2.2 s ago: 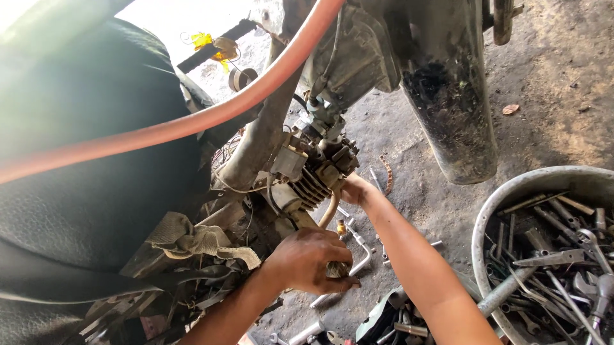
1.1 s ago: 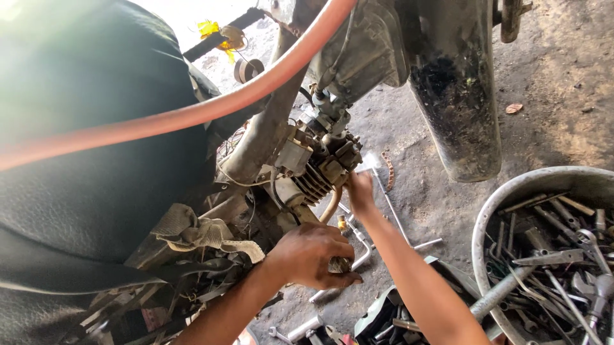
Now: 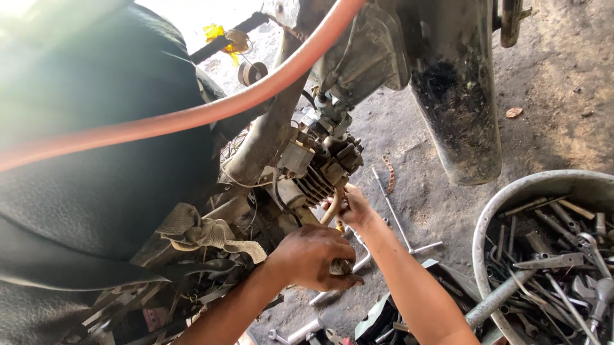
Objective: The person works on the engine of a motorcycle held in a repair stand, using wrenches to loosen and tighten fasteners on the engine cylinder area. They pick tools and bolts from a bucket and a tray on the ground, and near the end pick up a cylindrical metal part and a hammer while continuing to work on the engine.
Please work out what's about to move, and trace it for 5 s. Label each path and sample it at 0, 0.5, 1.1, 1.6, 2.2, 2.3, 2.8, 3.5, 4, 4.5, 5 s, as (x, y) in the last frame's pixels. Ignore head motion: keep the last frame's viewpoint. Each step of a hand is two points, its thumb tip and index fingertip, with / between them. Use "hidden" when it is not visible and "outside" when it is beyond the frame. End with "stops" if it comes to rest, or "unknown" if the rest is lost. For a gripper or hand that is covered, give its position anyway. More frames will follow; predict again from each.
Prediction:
right hand: (338, 183)/(336, 190) (332, 178)/(325, 183) (335, 181)/(326, 181) (334, 180)/(331, 186) (332, 175)/(323, 179) (332, 176)/(323, 182) stops

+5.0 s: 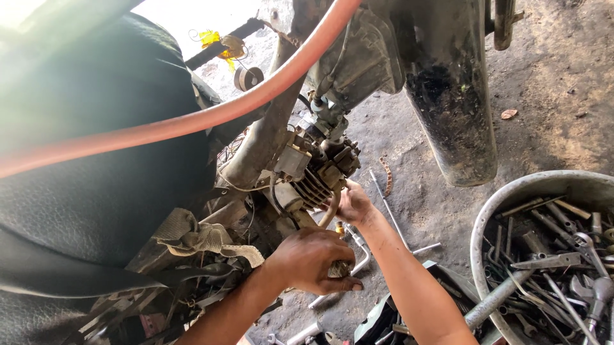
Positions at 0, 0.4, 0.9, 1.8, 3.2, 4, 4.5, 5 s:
left hand: (357, 292)/(336, 270) (356, 292)/(336, 270) (357, 292)/(339, 269) (358, 293)/(339, 271) (366, 299)/(356, 270) (343, 275)/(377, 292) outside outside
right hand: (336, 180)/(328, 185) (338, 179)/(324, 183) (341, 178)/(322, 182) (338, 186)/(330, 192) (372, 234)/(380, 224) (350, 317)/(332, 295) unknown

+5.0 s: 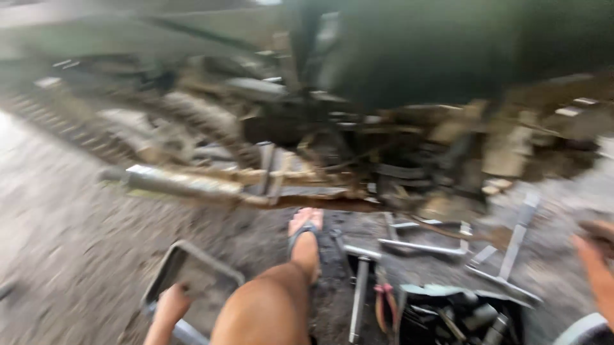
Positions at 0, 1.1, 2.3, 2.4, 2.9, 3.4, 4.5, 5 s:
cylindrical metal spark plug socket: hidden hidden hidden hidden hidden outside (561, 212) (547, 206)
left hand: (190, 291)/(188, 283) (457, 269)/(458, 256) (527, 285)/(530, 273) (525, 282)/(528, 270) (524, 270)/(528, 261) (535, 313)/(559, 310) (370, 295)/(367, 284) (386, 300)/(380, 289)

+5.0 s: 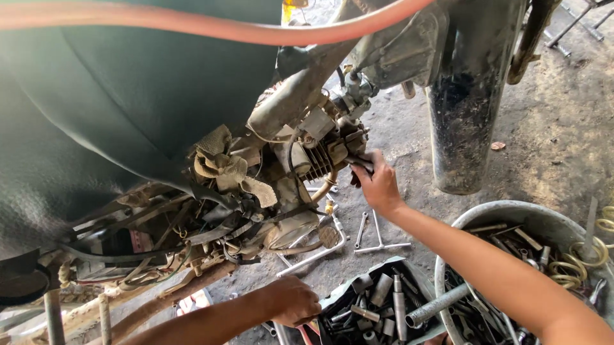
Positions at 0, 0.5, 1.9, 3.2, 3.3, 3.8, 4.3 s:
slim silver ring wrench: (361, 230) (360, 221) (340, 190) (376, 152) (374, 153) (380, 131) (384, 116)
cylindrical metal spark plug socket: (360, 163) (347, 158) (347, 158) (347, 158) (355, 163) hidden hidden
left hand: (312, 320)/(304, 313) (318, 328)/(317, 313) (344, 316)/(342, 311) (353, 192)/(358, 182) (349, 176)/(356, 156) (364, 161)/(364, 159) (371, 139)/(374, 135)
right hand: (355, 165)/(358, 163) (355, 228)/(368, 230) (342, 196)/(341, 208) (380, 153)/(379, 149) (381, 152)/(380, 148) (361, 145)/(370, 141) (381, 77)/(373, 77)

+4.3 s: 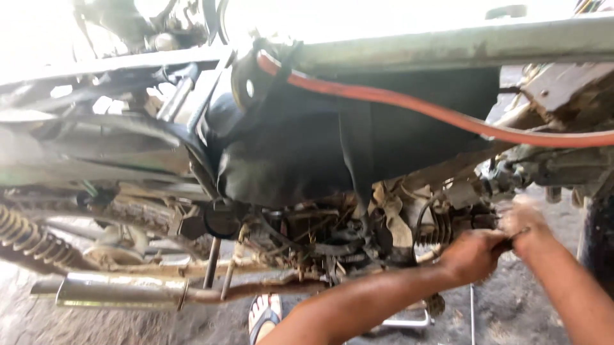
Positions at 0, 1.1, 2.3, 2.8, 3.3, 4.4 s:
slim silver ring wrench: (516, 235) (487, 240) (510, 234) (510, 261) hidden hidden
left hand: (510, 246)/(512, 245) (499, 254)/(489, 248) (498, 262)/(500, 254) (504, 274)/(501, 268) (524, 267)/(523, 259) (485, 284)/(472, 281)
right hand: (525, 199)/(515, 195) (522, 206)/(514, 202) (509, 235)/(509, 228) (481, 283)/(480, 284) (485, 272)/(485, 287) (481, 269)/(486, 270)

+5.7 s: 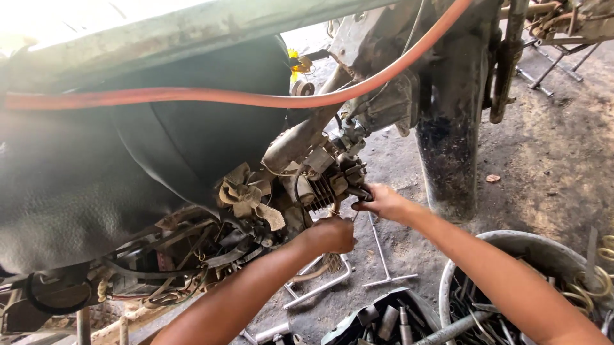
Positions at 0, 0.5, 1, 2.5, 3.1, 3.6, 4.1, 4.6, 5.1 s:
slim silver ring wrench: (356, 213) (361, 205) (367, 195) (373, 179) (376, 175) (382, 184) (390, 188) (341, 245) (341, 245)
cylindrical metal spark plug socket: (361, 195) (353, 202) (343, 200) stops
left hand: (357, 237)/(342, 238) (355, 240)/(347, 236) (341, 242)/(340, 238) (326, 253)/(326, 246) stops
right hand: (352, 206)/(349, 197) (366, 200)/(359, 195) (380, 189)/(382, 188) (378, 184)/(366, 180) (384, 183)/(372, 171) (377, 199)/(373, 208) (386, 184)/(389, 201) (362, 196)/(361, 196) (362, 193)/(361, 192)

